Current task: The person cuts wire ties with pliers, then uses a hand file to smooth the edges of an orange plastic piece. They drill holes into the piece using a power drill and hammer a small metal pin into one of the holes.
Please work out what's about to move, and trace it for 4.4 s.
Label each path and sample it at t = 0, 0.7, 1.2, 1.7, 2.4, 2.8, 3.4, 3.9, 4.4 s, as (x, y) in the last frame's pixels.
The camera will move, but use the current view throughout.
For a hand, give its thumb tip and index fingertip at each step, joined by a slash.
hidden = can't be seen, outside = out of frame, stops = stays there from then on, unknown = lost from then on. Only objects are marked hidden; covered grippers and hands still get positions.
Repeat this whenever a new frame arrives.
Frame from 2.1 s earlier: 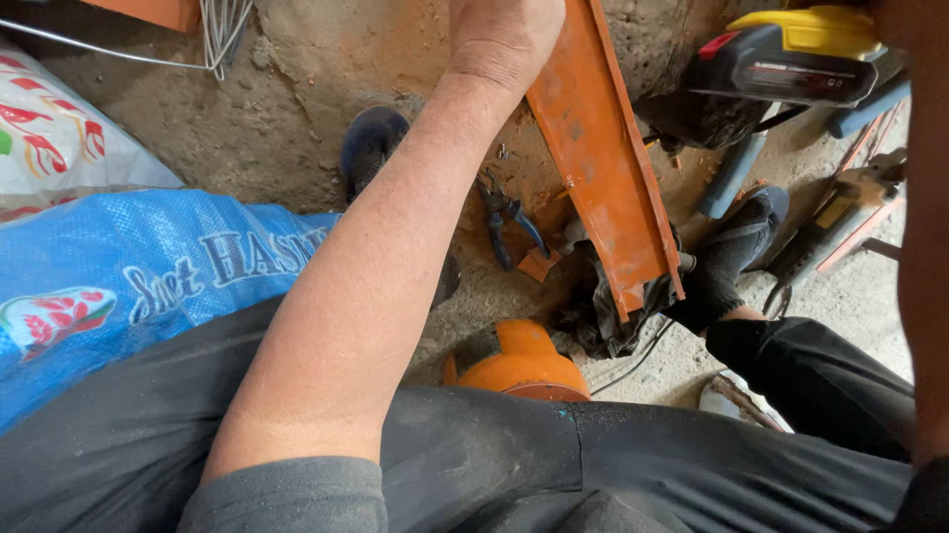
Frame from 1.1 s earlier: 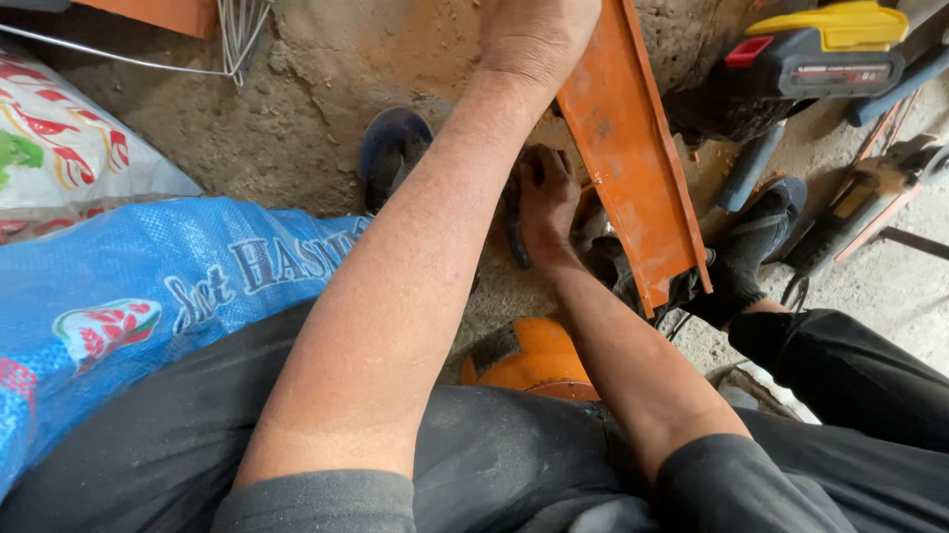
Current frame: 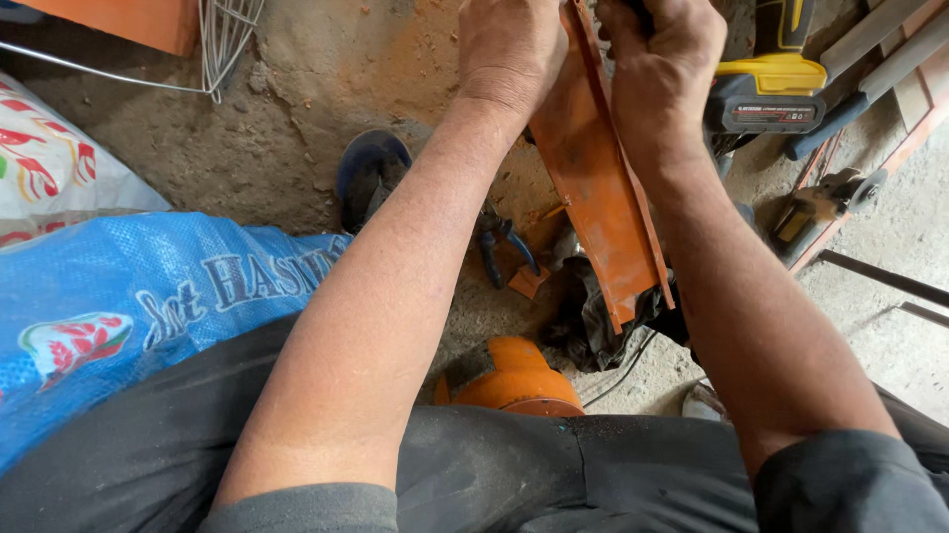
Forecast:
orange plastic tray-shaped piece: (593, 170) (593, 171) (583, 182) (583, 156) (587, 161) (582, 154) (577, 143) (570, 148) (570, 151)
metal hammer with black handle: (565, 246) (565, 246) (565, 246) (639, 264) (722, 283) (718, 167) (651, 52) (618, 61) (622, 61)
left hand: (537, 0)/(552, 3) outside/(555, 14) outside outside/(514, 2) outside outside outside outside outside

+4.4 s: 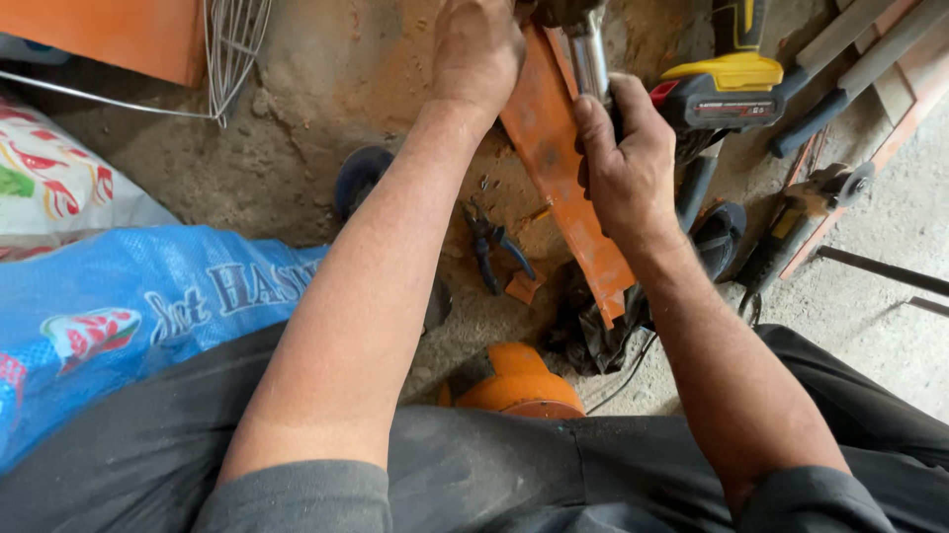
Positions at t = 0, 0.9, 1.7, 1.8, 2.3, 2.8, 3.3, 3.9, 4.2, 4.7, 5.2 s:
orange plastic tray-shaped piece: (553, 155) (555, 138) (559, 140) (561, 140) (549, 128) (593, 132) (613, 150) (594, 84) (427, 8) (444, 24) (428, 26)
metal hammer with black handle: (590, 67) (543, 221) (471, 281) (475, 289) (503, 332) stops
yellow and black cordless drill: (730, 74) (730, 74) (730, 74) (730, 74) (730, 74) (730, 74) (730, 74) (730, 74) (730, 74) (730, 74) (724, 93)
left hand: (509, 11)/(517, 5) outside outside outside outside outside outside outside (617, 87)/(620, 70) (626, 103)/(605, 80) (617, 105)/(592, 74)
right hand: (583, 97)/(588, 90) (538, 249)/(551, 217) (478, 310)/(480, 277) (482, 306)/(482, 279) (591, 200)/(604, 187) (594, 216)/(580, 207) (593, 235)/(577, 223) (584, 248)/(588, 237) (609, 225)/(634, 180) (572, 208)/(605, 148) (803, 51)/(798, 71)

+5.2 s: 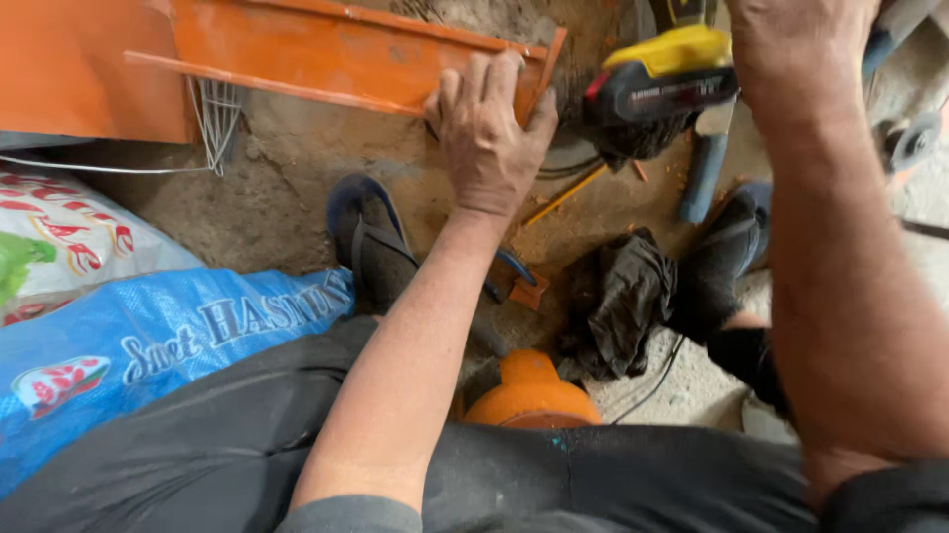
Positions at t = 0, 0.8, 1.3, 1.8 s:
orange plastic tray-shaped piece: (356, 56) (365, 87) (373, 94) (392, 96)
yellow and black cordless drill: (670, 56) (809, 91) (802, 134) (760, 125)
left hand: (552, 91)/(519, 66) (537, 90)/(518, 105) (524, 90)/(517, 83) (530, 95)/(524, 87)
right hand: outside/(744, 18) (767, 159)/(780, 171) (751, 194)/(767, 204) (711, 176)/(721, 178)

